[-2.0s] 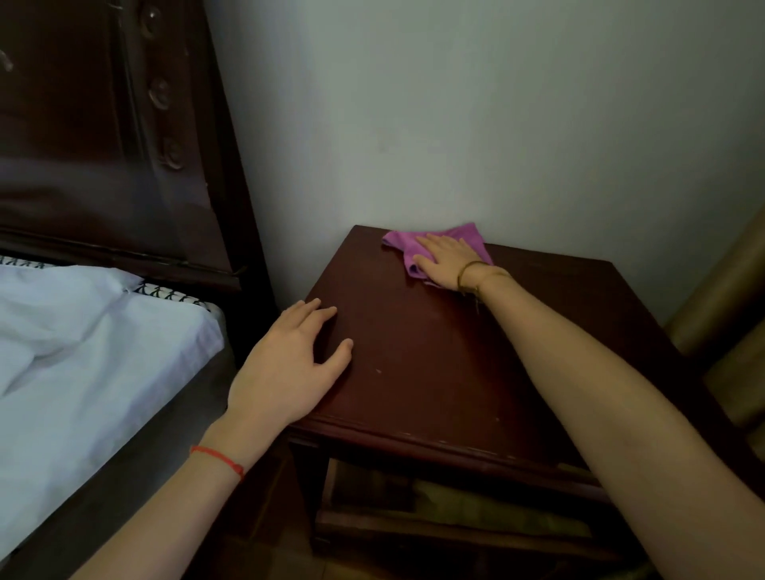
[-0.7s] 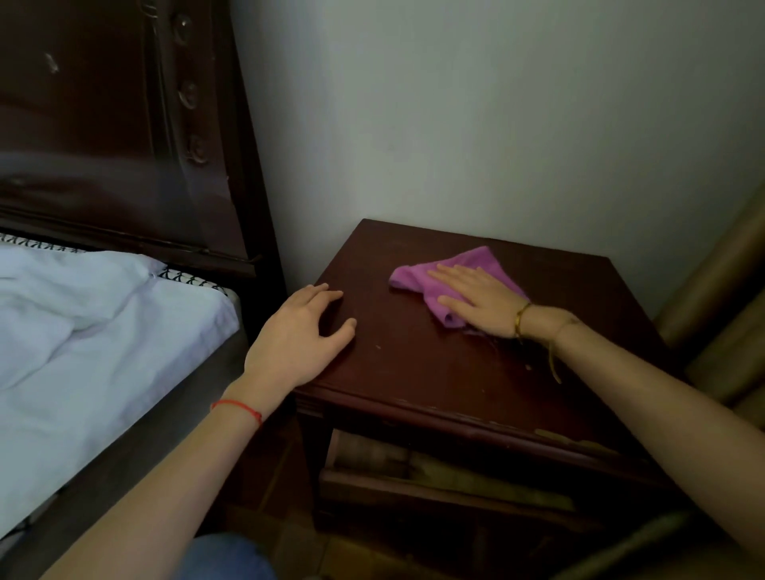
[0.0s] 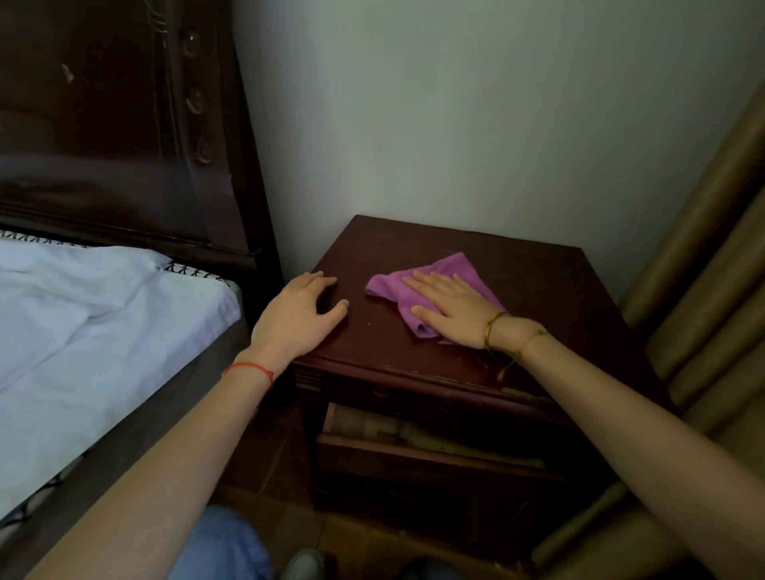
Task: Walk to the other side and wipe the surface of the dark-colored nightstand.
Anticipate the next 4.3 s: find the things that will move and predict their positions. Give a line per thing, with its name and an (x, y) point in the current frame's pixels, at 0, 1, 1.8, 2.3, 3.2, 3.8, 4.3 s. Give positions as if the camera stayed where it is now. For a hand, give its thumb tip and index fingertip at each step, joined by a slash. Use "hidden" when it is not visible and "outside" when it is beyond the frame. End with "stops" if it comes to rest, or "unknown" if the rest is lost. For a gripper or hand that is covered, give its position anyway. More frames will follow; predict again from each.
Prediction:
purple cleaning cloth: (434, 293) (368, 263) (373, 237) (374, 227) (354, 275) (372, 272) (368, 274)
left hand: (346, 300)/(333, 275) (305, 317)/(298, 290) (306, 316)/(298, 283) (306, 316)/(297, 283) (303, 317)/(297, 292) (300, 321)/(292, 294) (297, 326)/(289, 297)
right hand: (413, 308)/(406, 277) (349, 279)/(347, 254) (356, 248)/(355, 229) (355, 235)/(357, 217) (342, 290)/(328, 264) (353, 287)/(346, 260) (348, 290)/(341, 263)

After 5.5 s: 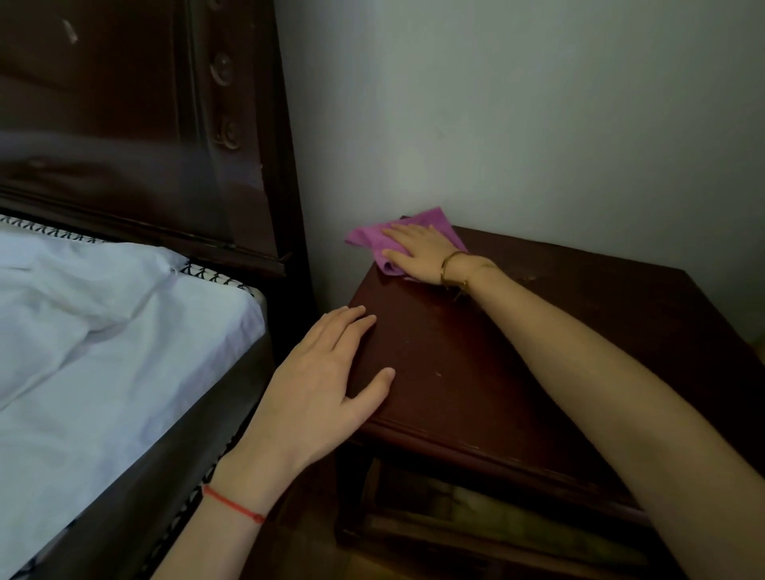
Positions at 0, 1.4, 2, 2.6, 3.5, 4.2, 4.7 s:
purple cleaning cloth: (406, 240) (494, 308) (511, 384) (537, 304) (417, 272) (475, 282) (529, 366)
left hand: (392, 365)/(378, 309) (406, 359)/(381, 312) stops
right hand: (386, 252)/(384, 229) (469, 328)/(461, 288) (483, 417)/(458, 351) (511, 317)/(504, 283) (399, 291)/(390, 260) (458, 299)/(449, 264) (507, 396)/(482, 337)

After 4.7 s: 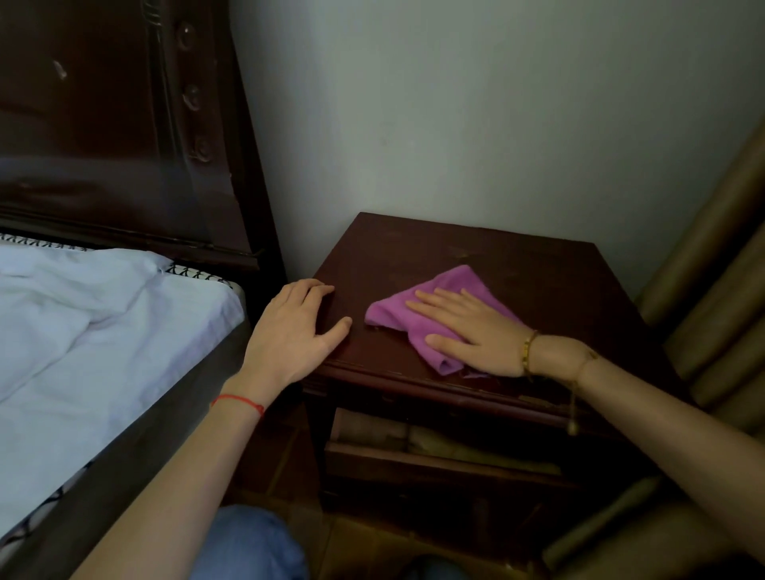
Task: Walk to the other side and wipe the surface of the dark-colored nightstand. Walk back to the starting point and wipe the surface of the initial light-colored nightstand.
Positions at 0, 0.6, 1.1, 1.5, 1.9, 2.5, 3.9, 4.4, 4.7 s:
purple cleaning cloth: (445, 316) (532, 326) (491, 265) (487, 285) (565, 47) outside hidden hidden hidden
left hand: (348, 317)/(329, 288) (366, 318)/(347, 288) (392, 299)/(372, 273) (384, 283)/(370, 269) (344, 10)/(334, 35) outside unknown
right hand: (427, 338)/(411, 298) (506, 345)/(496, 305) (465, 274)/(466, 251) (477, 300)/(471, 276) (567, 38)/(559, 40) outside unknown

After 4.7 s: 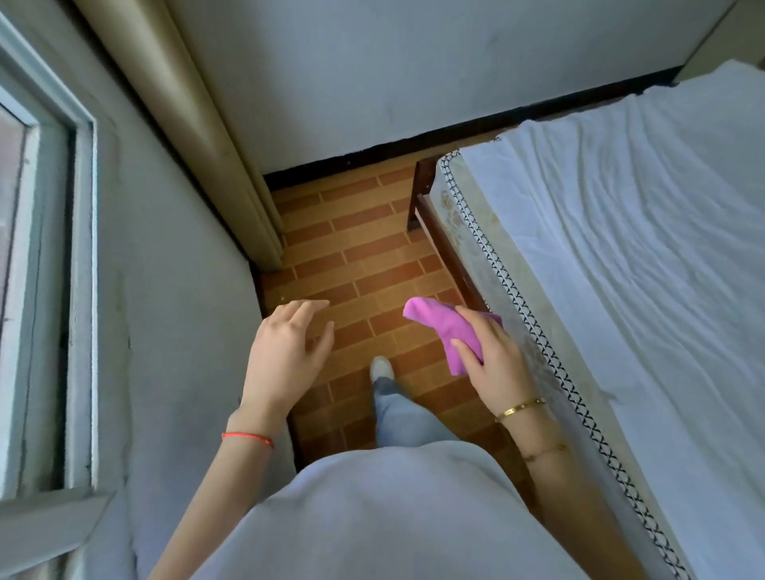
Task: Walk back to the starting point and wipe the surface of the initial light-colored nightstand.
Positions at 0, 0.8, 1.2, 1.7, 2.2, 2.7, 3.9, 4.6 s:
purple cleaning cloth: (452, 330) (374, 78) (376, 10) outside outside outside outside outside
left hand: (329, 324)/(326, 305) (281, 77)/(278, 68) outside outside outside outside outside outside
right hand: (458, 342)/(458, 309) (378, 82)/(380, 65) (374, 13)/(382, 2) outside outside outside outside outside

